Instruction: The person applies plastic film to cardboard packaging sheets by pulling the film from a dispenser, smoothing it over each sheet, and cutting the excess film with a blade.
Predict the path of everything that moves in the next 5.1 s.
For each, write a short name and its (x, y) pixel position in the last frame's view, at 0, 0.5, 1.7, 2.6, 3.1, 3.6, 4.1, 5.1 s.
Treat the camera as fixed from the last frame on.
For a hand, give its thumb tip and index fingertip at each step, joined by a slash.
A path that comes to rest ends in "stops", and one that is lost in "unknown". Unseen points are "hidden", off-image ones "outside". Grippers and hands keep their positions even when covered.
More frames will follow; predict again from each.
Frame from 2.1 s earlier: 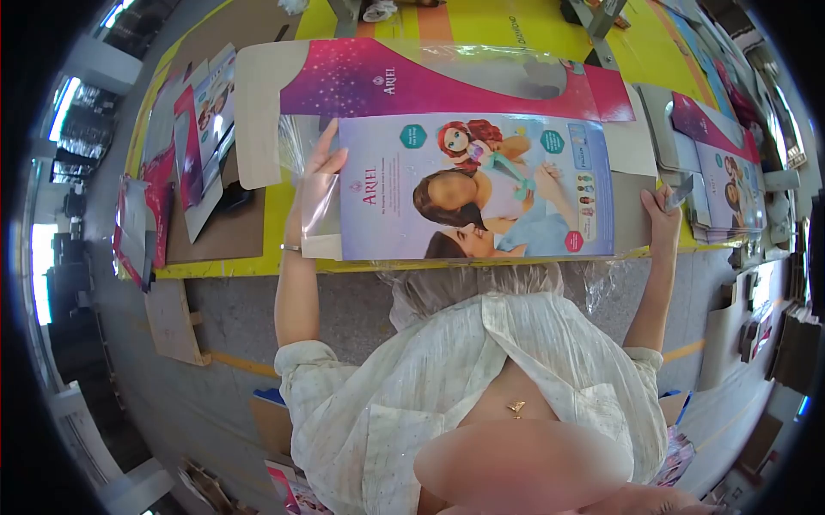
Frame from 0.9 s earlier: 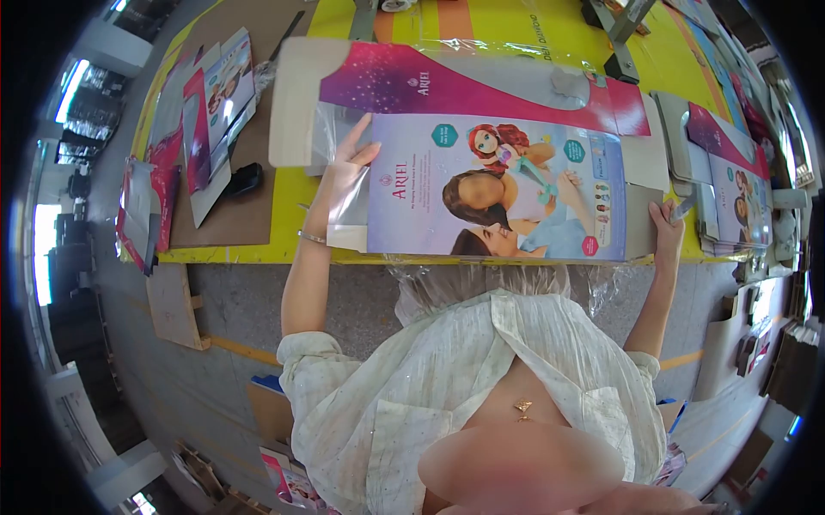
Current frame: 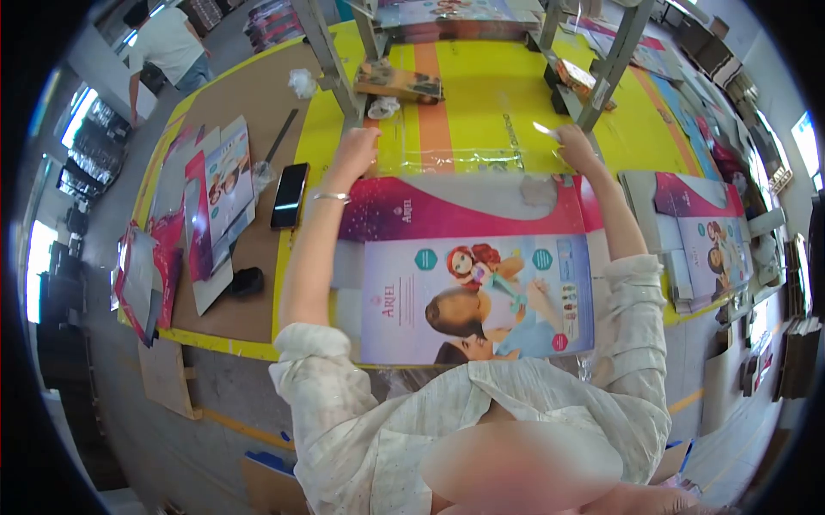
small metal blade: (545, 130) (563, 120) (621, 352) (610, 348) (679, 156) (639, 38) (695, 218) (725, 238)
clear plastic film piece: (467, 160) (474, 155) (499, 361) (498, 338) (513, 342) hidden hidden hidden
clear plastic film piece: hidden hidden hidden hidden hidden (490, 16) (490, 174) (484, 240)
left hand: (373, 149)/(374, 142) (375, 129)/(374, 129) (387, 370)/(389, 369) (440, 382)/(454, 345) (358, 246)/(343, 169) (357, 9)/(353, 12) (339, 208)/(349, 200) (296, 330)/(294, 334)
right hand: (558, 146)/(559, 141) (575, 131)/(572, 125) (596, 351)/(606, 359) (593, 342)/(599, 347) (644, 155)/(638, 142) (612, 40)/(624, 51) (651, 218)/(668, 229) (708, 252)/(703, 252)

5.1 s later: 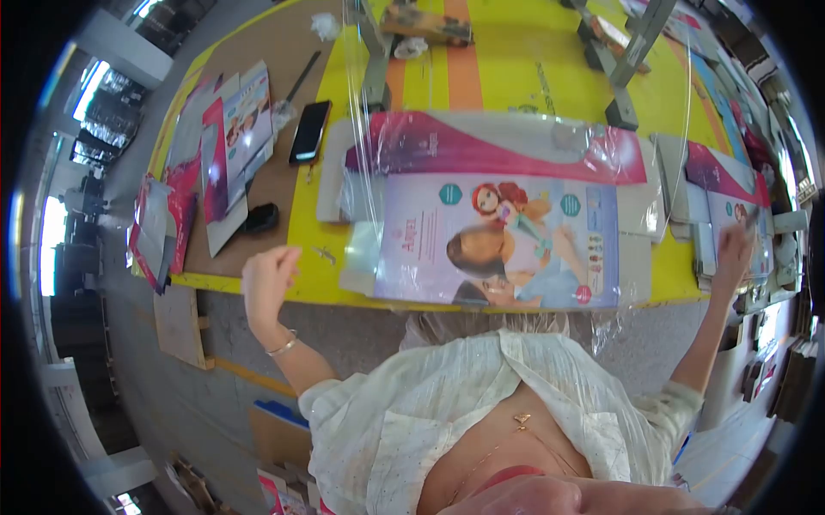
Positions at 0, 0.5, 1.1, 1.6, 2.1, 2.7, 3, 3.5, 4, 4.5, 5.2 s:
Ariel cardboard packaging sheet: (724, 206) (724, 206) (724, 206) (724, 206) (724, 206) (739, 222) (739, 219) (732, 186) (665, 189) (528, 147) (512, 203)
small metal blade: (751, 219) outside outside (629, 20) (572, 93) (712, 241) (718, 241) hidden hidden hidden (697, 290)
clear plastic film piece: (509, 180) (491, 134) (504, 120) (519, 127) (491, 183) (510, 314) stops
left hand: (304, 261)/(302, 266) outside (345, 0)/(353, 5) (350, 16)/(355, 19) (401, 79)/(394, 74) (498, 165)/(515, 140) (505, 172)/(527, 150) (644, 215)/(646, 200) (642, 184)/(644, 175) (398, 146)/(398, 90) (404, 213)/(401, 175)
right hand: (735, 229)/(729, 229) outside (673, 13)/(681, 10) (632, 31)/(631, 38) (578, 93)/(586, 105) (703, 251)/(719, 254) (704, 253)/(718, 259) (749, 236)/(753, 242) (699, 275)/(702, 268) (714, 274)/(716, 285) (669, 285)/(678, 299)

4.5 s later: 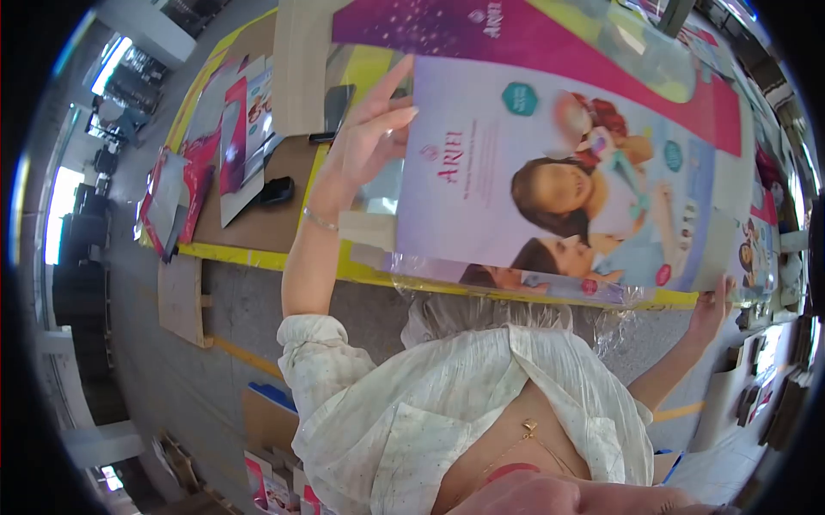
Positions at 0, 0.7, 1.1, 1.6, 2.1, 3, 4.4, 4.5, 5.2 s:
Ariel cardboard packaging sheet: (541, 135) (528, 198) (503, 176) (507, 180) (504, 185) (517, 183) stops
small metal blade: hidden (702, 295) (693, 276) (689, 274) (683, 269) (589, 72) (575, 121) (614, 136) (668, 304)
clear plastic film piece: (516, 299) (516, 299) (516, 299) (516, 299) (516, 299) (516, 86) (541, 123) (527, 124) (542, 293)
left hand: (416, 114)/(420, 65) (415, 191)/(416, 155) (396, 174)/(396, 144) (400, 173)/(400, 148) (365, 214)/(357, 229) (435, 68)/(437, 66) (513, 122)/(489, 86) (463, 135)/(440, 99) (403, 275)/(411, 278)
right hand: (721, 278)/(722, 289) (674, 289)/(683, 303) (663, 271)/(673, 287) (658, 273)/(666, 288) (655, 274)/(666, 284) (609, 90)/(605, 84) (590, 130)/(595, 118) (625, 149)/(630, 137) (642, 297)/(643, 299)

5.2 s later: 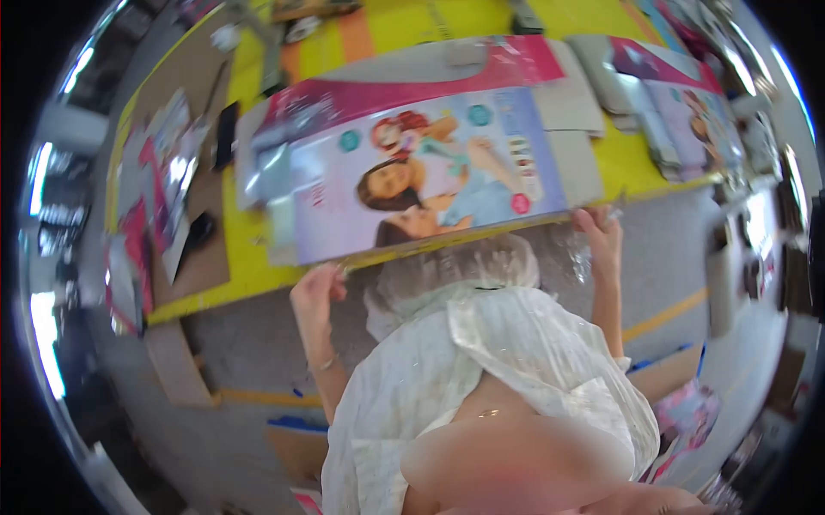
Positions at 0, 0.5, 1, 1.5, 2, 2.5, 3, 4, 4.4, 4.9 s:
small metal blade: (614, 214) (632, 201) (630, 117) (608, 17) outside (644, 23) (615, 233) outside outside outside
clear plastic film piece: (464, 245) (452, 246) (434, 217) (431, 202) hidden hidden hidden hidden hidden hidden
clear plastic film piece: hidden hidden hidden hidden outside (406, 29) (429, 148) (398, 47) (397, 53) (389, 54)
left hand: (324, 272)/(334, 272) (314, 276)/(336, 280) (393, 267)/(384, 213) (217, 136)/(204, 93) outside (227, 95)/(246, 96) (329, 274)/(332, 280) (197, 16)/(215, 19) (207, 1)/(219, 6) (209, 3)/(218, 6)
right hand: (581, 214)/(584, 215) (599, 217)/(616, 223) (512, 224)/(511, 221) (570, 3)/outside outside (589, 23)/(613, 35) (580, 223)/(598, 234) outside outside outside

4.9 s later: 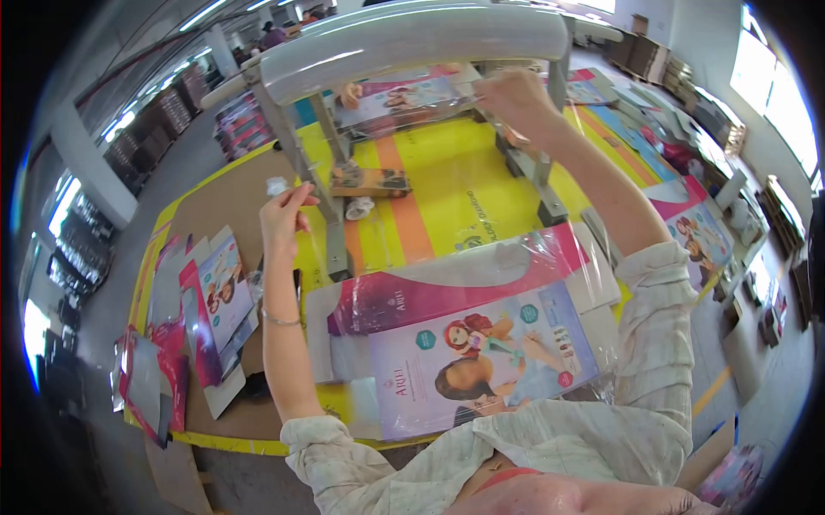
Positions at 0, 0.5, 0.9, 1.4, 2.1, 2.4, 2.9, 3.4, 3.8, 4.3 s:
Ariel cardboard packaging sheet: (690, 232) (690, 232) (690, 232) (690, 232) (688, 234) (692, 232) (686, 232) (683, 234) (679, 231) (680, 208)
small metal blade: (467, 98) (544, 114) (515, 177) (649, 241) (671, 244) (680, 246) (693, 248) (700, 245) (706, 241) (715, 236)
clear plastic film piece: (451, 257) (457, 276) (456, 312) (489, 326) stops
left hand: (305, 187)/(310, 190) (306, 192)/(311, 193) (344, 229)/(347, 238) (369, 241)/(365, 217) (460, 253)/(466, 246) (490, 254)/(497, 250) (509, 269)/(518, 265) (504, 288)/(513, 284) (493, 294)/(504, 290) (564, 297)/(566, 280)
right hand: (488, 100)/(490, 94) (559, 123)/(556, 132) (521, 184)/(524, 189) (639, 250)/(652, 245) (677, 275)/(683, 269) (687, 264)/(691, 262) (680, 258)/(686, 261) (666, 282)/(670, 282) (685, 265)/(690, 262) (703, 241)/(708, 245)

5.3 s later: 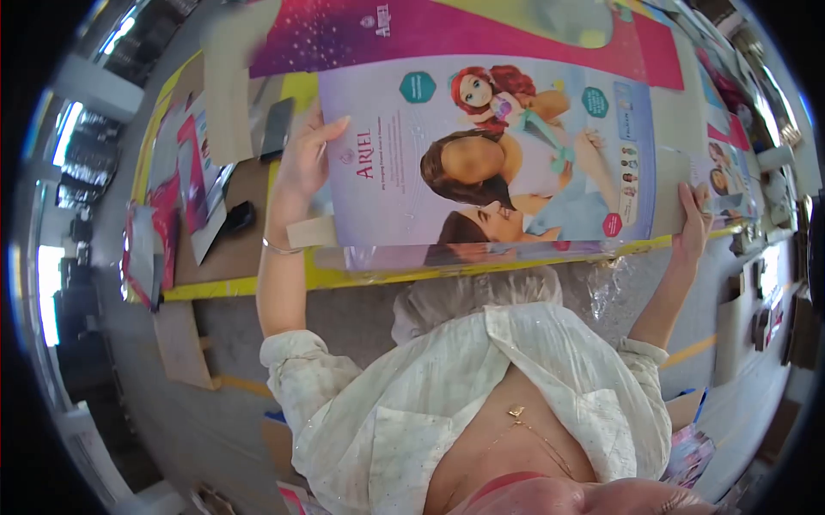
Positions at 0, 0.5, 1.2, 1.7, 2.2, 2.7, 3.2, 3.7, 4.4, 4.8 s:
Ariel cardboard packaging sheet: (477, 116) (457, 151) (461, 162) (468, 164) stops
small metal blade: (710, 188) (682, 200) (666, 200) (584, 99) (518, 45) (577, 148) (642, 266) (654, 262) (690, 194) outside
clear plastic film piece: (490, 264) (490, 264) (490, 264) (490, 264) (451, 65) (467, 102) (490, 268) (505, 264) (490, 244) hidden
left hand: (343, 127)/(352, 90) (347, 171)/(355, 141) (319, 171)/(330, 177) (309, 158)/(306, 160) (364, 71)/(366, 68) (340, 135)/(348, 128) (343, 272)/(337, 264) (352, 283)/(361, 288) (239, 244)/(224, 215) outside
right hand: (688, 187)/(695, 210) (643, 192)/(660, 210) (630, 196)/(645, 212) (629, 125)/(636, 125) (540, 53)/(539, 50) (589, 133)/(588, 131) (617, 254)/(625, 263) (625, 254)/(640, 266) (670, 181)/(674, 189) outside

